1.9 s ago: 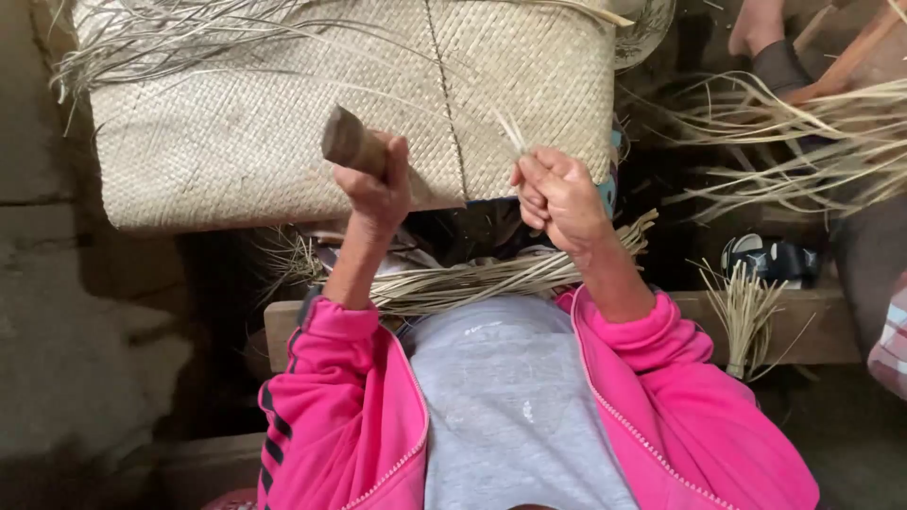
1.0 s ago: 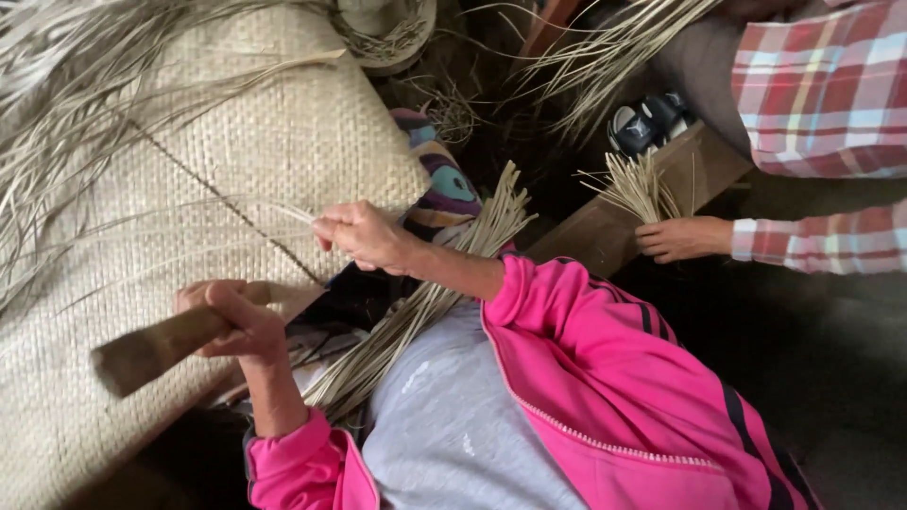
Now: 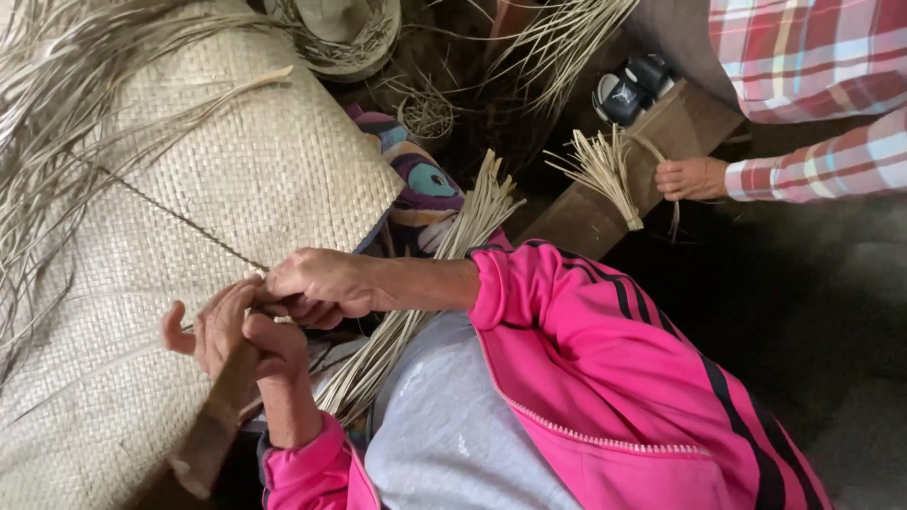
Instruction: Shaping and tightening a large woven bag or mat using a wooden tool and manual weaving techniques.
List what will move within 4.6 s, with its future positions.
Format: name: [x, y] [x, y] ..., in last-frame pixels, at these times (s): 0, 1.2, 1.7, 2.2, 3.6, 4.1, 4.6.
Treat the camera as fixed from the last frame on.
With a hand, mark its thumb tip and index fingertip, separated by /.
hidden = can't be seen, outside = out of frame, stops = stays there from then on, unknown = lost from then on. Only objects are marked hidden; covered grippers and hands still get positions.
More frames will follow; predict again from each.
flat wooden scraping stick: [234, 382] [66, 359] [70, 355] [93, 373] [56, 362] [94, 373] [173, 349]
small bunch of pale palm strips: [156, 344] [19, 368] [17, 374] [108, 330] [40, 364] [74, 363] [61, 395]
left hand: [243, 307]/[265, 282] [73, 316]/[107, 308] [87, 311]/[123, 300] [106, 336]/[141, 324] [73, 320]/[108, 309] [87, 328]/[124, 324] [156, 317]/[140, 302]

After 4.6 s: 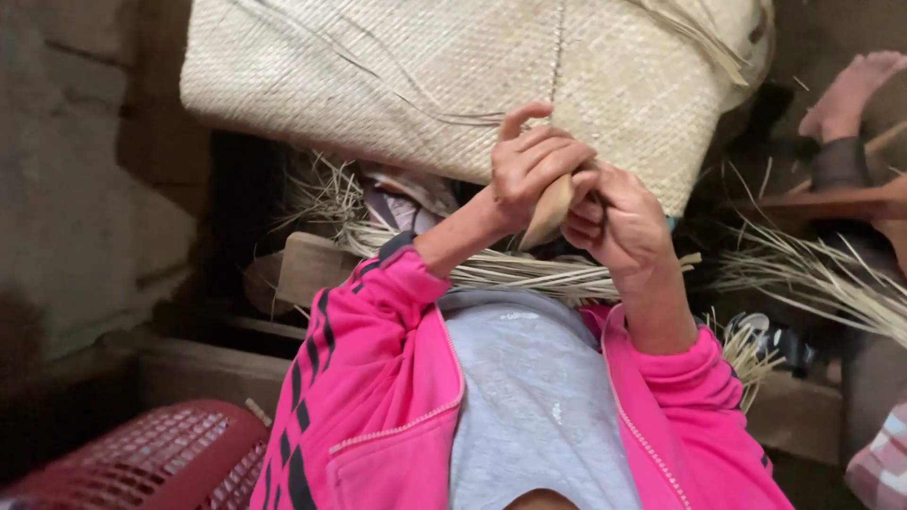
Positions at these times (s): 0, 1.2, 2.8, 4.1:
flat wooden scraping stick: [556, 195] [450, 33] [394, 11] [446, 26]
small bunch of pale palm strips: [432, 111] [481, 82] [514, 114] [498, 113]
left hand: [597, 174]/[596, 152] outside/[459, 23] outside/[422, 24] outside/[451, 17]
right hand: [593, 164]/[590, 191] [594, 223]/[585, 227] [723, 260]/[707, 273] [609, 247]/[595, 237]

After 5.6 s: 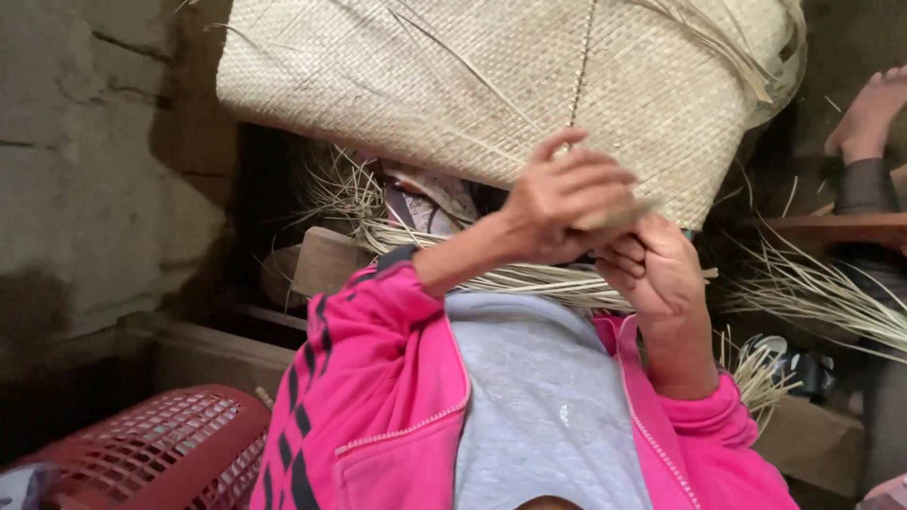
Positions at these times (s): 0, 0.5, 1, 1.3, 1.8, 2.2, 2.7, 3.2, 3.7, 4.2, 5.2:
flat wooden scraping stick: [602, 224] [509, 40] [445, 15] [672, 173] [605, 53] [476, 16] [526, 49] [649, 94] [550, 44] [446, 29] [459, 31]
small bunch of pale palm strips: [475, 127] [523, 82] [497, 82] [480, 116] [568, 126] [544, 142] [577, 135] [475, 98] [510, 94] [492, 105] [505, 82]
left hand: [617, 212]/[635, 191] [539, 41]/[537, 76] outside/[479, 18] [647, 204]/[616, 202] [607, 69]/[589, 100] outside/[471, 22] [546, 54]/[526, 92] [622, 132]/[590, 153] [547, 51]/[529, 82] [486, 25]/[469, 64] outside/[475, 45]
right hand: [632, 214]/[631, 226] [587, 226]/[588, 253] [617, 263]/[606, 259] [621, 216]/[612, 222] [601, 288]/[598, 287] [722, 395]/[705, 387] outside [596, 187]/[593, 197] [591, 215]/[585, 231] [637, 228]/[629, 243] [594, 266]/[588, 274]

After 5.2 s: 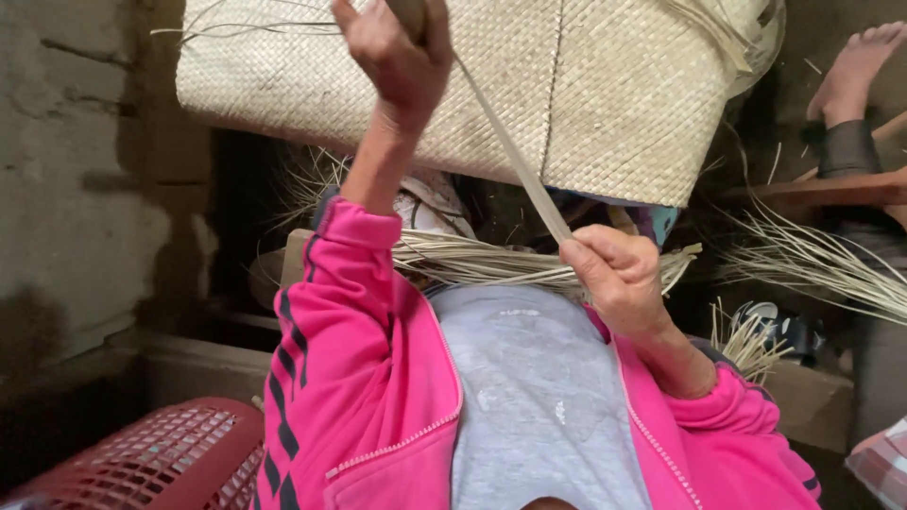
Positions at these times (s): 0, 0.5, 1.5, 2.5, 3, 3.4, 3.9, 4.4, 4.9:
flat wooden scraping stick: [408, 17] [585, 93] [410, 21] [551, 118] [629, 171] [573, 57] [456, 37] [616, 125] [493, 36]
small bunch of pale palm strips: [461, 68] [446, 73] [456, 95] [436, 76] [444, 75] [444, 92] [482, 111] [410, 121] [458, 98]
left hand: outside/[428, 30] [549, 113]/[546, 126] outside/[421, 21] outside/[363, 15] [609, 193]/[580, 199] [550, 84]/[539, 113] [464, 48]/[451, 86] [588, 161]/[564, 166] [484, 42]/[473, 75]
right hand: [569, 252]/[565, 261] [573, 222]/[568, 232] [613, 251]/[607, 268] [582, 272]/[575, 279] [583, 231]/[578, 231] [567, 232]/[559, 235] [689, 241]/[687, 221] [562, 194]/[560, 228] [571, 226]/[562, 237]

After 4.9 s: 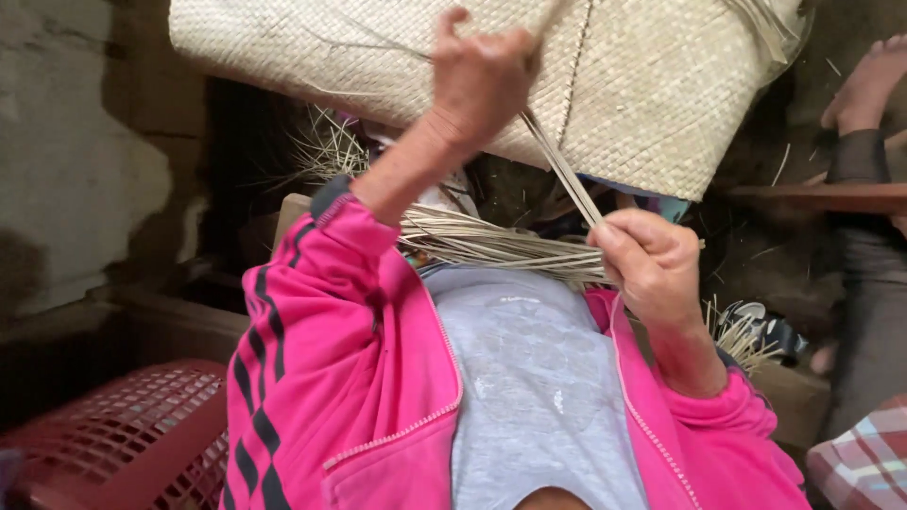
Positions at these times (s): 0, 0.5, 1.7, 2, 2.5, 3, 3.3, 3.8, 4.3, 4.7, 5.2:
flat wooden scraping stick: [546, 28] [498, 21] [628, 152] [648, 172] [556, 40] [460, 13] [653, 178] [551, 57] [456, 17] [600, 247] [475, 20]
small bunch of pale palm strips: [503, 88] [502, 100] [483, 82] [463, 76] [512, 103] [483, 105] [442, 109] [501, 123] [507, 120] [433, 95] [511, 74]
left hand: [535, 33]/[518, 66] [510, 12]/[501, 20] unknown
right hand: [604, 232]/[594, 242] [623, 209]/[610, 223] [599, 234]/[589, 234] [591, 219]/[585, 224] [613, 254]/[605, 254] [615, 232]/[605, 238] [593, 223]/[581, 234] [619, 264]/[608, 267] [660, 252]/[649, 258] [632, 221]/[629, 235] [613, 248]/[603, 254]

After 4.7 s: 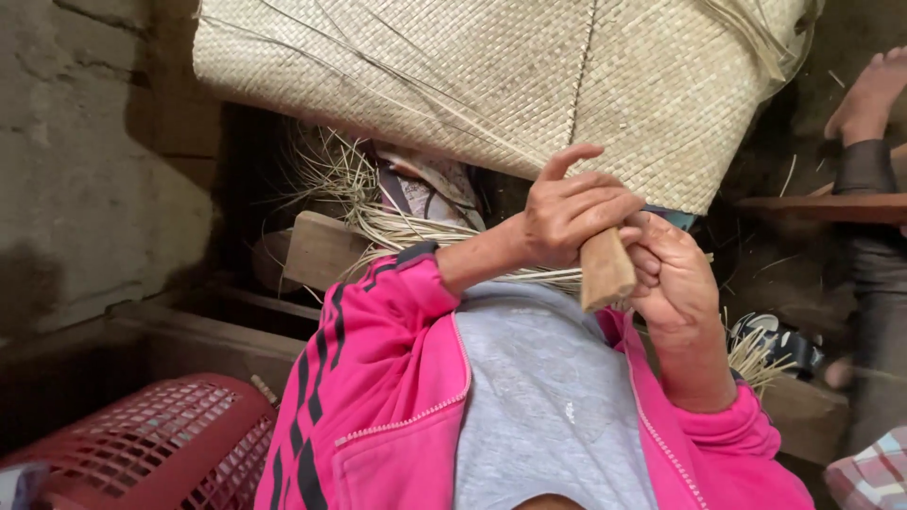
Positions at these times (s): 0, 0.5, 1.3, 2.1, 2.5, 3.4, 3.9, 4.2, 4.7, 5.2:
flat wooden scraping stick: [602, 248] [471, 28] [660, 190] [486, 58] [624, 120] [549, 52] [433, 36] [575, 254] [458, 35] [437, 29]
small bunch of pale palm strips: [432, 102] [509, 79] [442, 97] [512, 148] [422, 117] [503, 117] [513, 111] [472, 86] [515, 80] [568, 86]
left hand: [635, 228]/[640, 203] [504, 19]/[497, 58] [636, 230]/[597, 223] [487, 74]/[470, 108] [589, 159]/[566, 165] [519, 63]/[513, 84] [465, 11]/[477, 42] [621, 235]/[626, 208] [498, 7]/outside [488, 25]/[481, 69]
right hand: [635, 221]/[633, 235] [616, 249]/[606, 256] [601, 228]/[592, 244] [707, 258]/[711, 228] [564, 195]/[564, 225] [593, 226]/[585, 237] [625, 229]/[616, 243] [617, 210]/[622, 232] [602, 250]/[592, 257] [633, 226]/[621, 232]

